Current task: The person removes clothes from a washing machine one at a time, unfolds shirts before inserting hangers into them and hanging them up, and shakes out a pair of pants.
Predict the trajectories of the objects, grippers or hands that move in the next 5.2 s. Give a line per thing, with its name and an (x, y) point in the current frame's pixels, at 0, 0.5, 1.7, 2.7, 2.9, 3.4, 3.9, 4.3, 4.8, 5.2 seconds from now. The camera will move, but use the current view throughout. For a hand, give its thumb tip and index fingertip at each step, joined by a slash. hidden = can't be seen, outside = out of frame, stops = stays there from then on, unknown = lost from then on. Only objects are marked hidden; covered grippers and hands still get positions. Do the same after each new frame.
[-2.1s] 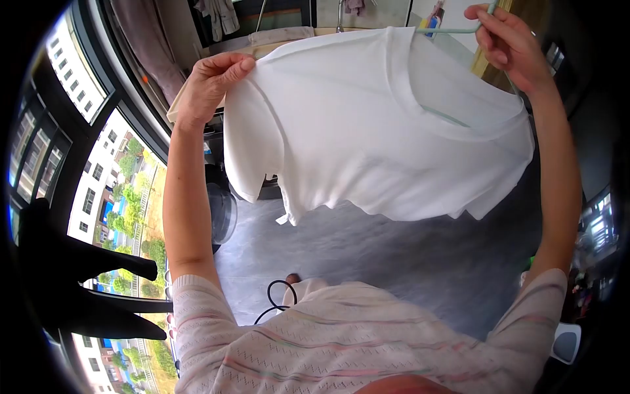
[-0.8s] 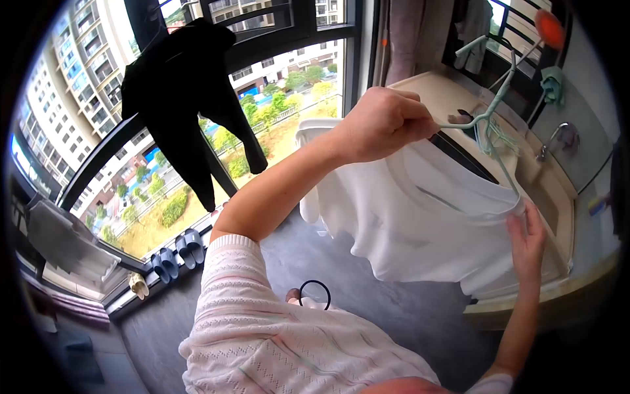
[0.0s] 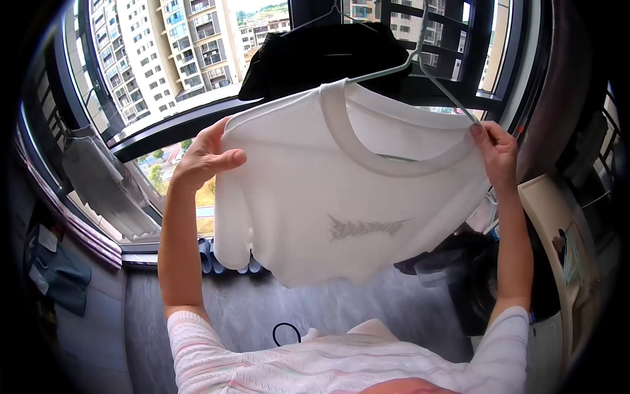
white T-shirt with gray print: (349, 192) (337, 126) (332, 154) (304, 163) stops
mint green clothes hanger: (413, 59) (351, 1) hidden hidden hidden hidden hidden hidden hidden hidden
white T-shirt with red print: hidden hidden hidden hidden hidden hidden (489, 286) (488, 285) (498, 285) (494, 310)
left hand: (248, 151)/(253, 116) (265, 56)/(267, 54) (290, 168)/(285, 166) (285, 211)/(280, 209) (337, 268)/(335, 266) (421, 332)/(421, 331) (422, 320)/(423, 319) (421, 319)/(423, 319) (419, 324)/(420, 324) (464, 292)/(457, 302)
right hand: (474, 128)/(471, 133) (407, 46)/(408, 53) (389, 148)/(390, 151) (399, 234)/(397, 235) (441, 306)/(439, 308) (487, 308)/(485, 308) (490, 289)/(493, 282) (489, 285)/(492, 279) (503, 294)/(498, 291) (533, 313)/(528, 306)

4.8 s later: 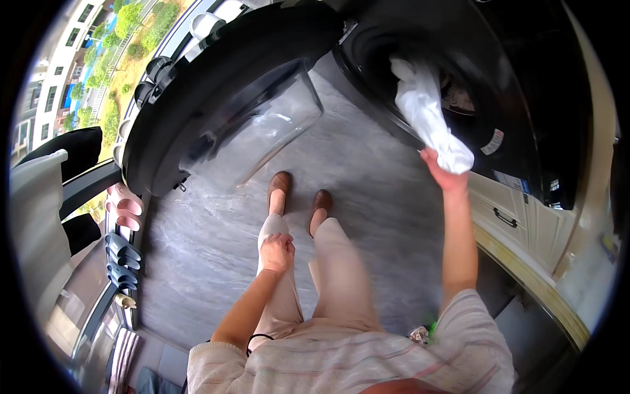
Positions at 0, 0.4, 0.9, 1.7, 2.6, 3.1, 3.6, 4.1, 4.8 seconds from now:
white T-shirt with red print: (428, 113) (425, 252) (469, 344) (396, 382) outside outside outside outside outside
left hand: (288, 243)/(290, 241) (338, 163)/(339, 168) (513, 272)/(485, 252) (437, 352)/(440, 343) outside outside outside outside outside
right hand: (448, 138)/(433, 128) (515, 336)/(506, 333) (505, 372)/(507, 368) outside/(399, 393) outside outside outside outside outside

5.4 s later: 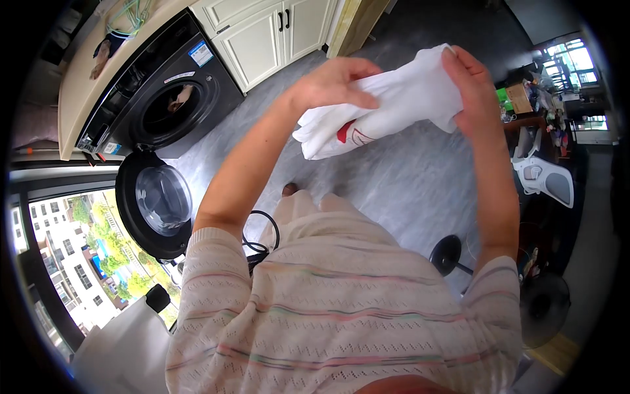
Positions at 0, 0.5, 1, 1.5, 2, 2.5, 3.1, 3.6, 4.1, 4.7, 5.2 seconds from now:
white T-shirt with red print: (384, 106) (444, 125) (467, 115) (409, 137) (388, 123) (391, 107) (409, 102) (377, 69) (323, 62) (325, 96) (372, 111)
left hand: (372, 103)/(377, 81) (363, 114)/(365, 119) outside (336, 42)/(344, 35) (326, 121)/(330, 112) outside (416, 71)/(409, 49) outside outside (212, 80)/(200, 82) (323, 78)/(331, 70)
right hand: (449, 60)/(438, 54) (569, 97)/(549, 73) (575, 158)/(571, 153) (497, 137)/(492, 135) (437, 164)/(438, 162) (487, 119)/(481, 115) (469, 21)/(453, 23) (387, 125)/(380, 102) (339, 115)/(338, 98) (382, 47)/(376, 50) (425, 93)/(423, 87)

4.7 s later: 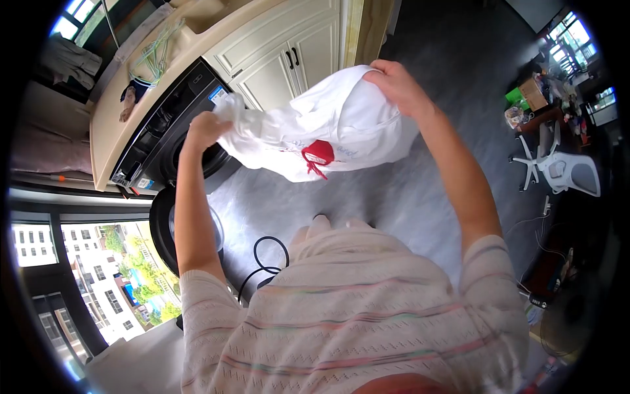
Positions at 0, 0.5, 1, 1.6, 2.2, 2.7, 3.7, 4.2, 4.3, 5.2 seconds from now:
white T-shirt with red print: (325, 128) (369, 136) (362, 144) (396, 63) (418, 66) (362, 151) (443, 157) (405, 139) (387, 145) (414, 103)
left hand: (227, 124)/(218, 126) (320, 113)/(327, 103) (325, 98)/(314, 97) (327, 155)/(326, 145) (333, 114)/(331, 105) (265, 66)/(280, 62) (410, 87)/(420, 91) (390, 66)/(401, 74) (363, 53)/(374, 59) outside
right hand: (364, 75)/(361, 78) (416, 110)/(415, 104) (433, 131)/(436, 137) (430, 171)/(438, 169) (447, 147)/(455, 142) (472, 146)/(467, 137) (469, 149)/(467, 136) (464, 128)/(462, 122) (450, 127)/(446, 124) (513, 117)/(505, 111)

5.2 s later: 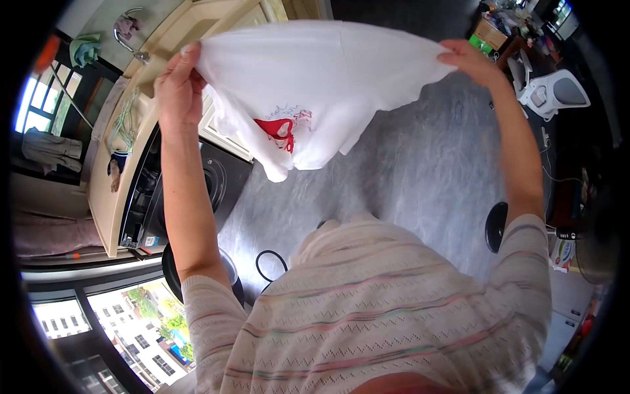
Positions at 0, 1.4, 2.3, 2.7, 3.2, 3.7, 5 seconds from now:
white T-shirt with red print: (315, 89) (349, 103) (337, 73) (323, 79) (303, 103) (311, 104) (326, 34)
left hand: (192, 46)/(203, 43) (327, 94)/(321, 89) outside outside outside/(213, 1) (202, 43)/(205, 51) (257, 116)/(249, 120)
right hand: (439, 54)/(431, 52) (292, 6)/(294, 10) (403, 106)/(393, 108) (414, 99)/(405, 98) (403, 111)/(399, 106) (412, 76)/(408, 75) (424, 97)/(420, 90)

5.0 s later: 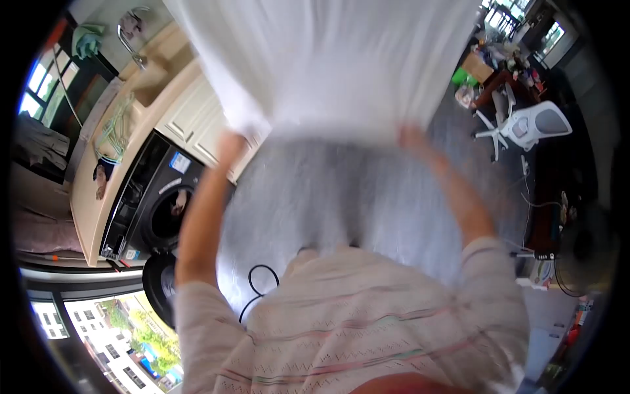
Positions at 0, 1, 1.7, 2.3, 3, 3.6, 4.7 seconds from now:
white T-shirt with red print: (330, 69) (305, 128) (324, 143) (308, 161) (273, 142) (281, 145) (244, 174)
left hand: (255, 143)/(247, 147) (212, 97)/(215, 108) (217, 107)/(208, 104) (238, 139)/(227, 128) (258, 198)/(259, 175) (235, 127)/(244, 129) (234, 144)/(233, 138)
right hand: (413, 135)/(411, 129) (422, 80)/(417, 78) (440, 102)/(443, 96) (445, 110)/(445, 105) (272, 87)/(264, 85) (335, 71)/(336, 68) (246, 123)/(242, 119)

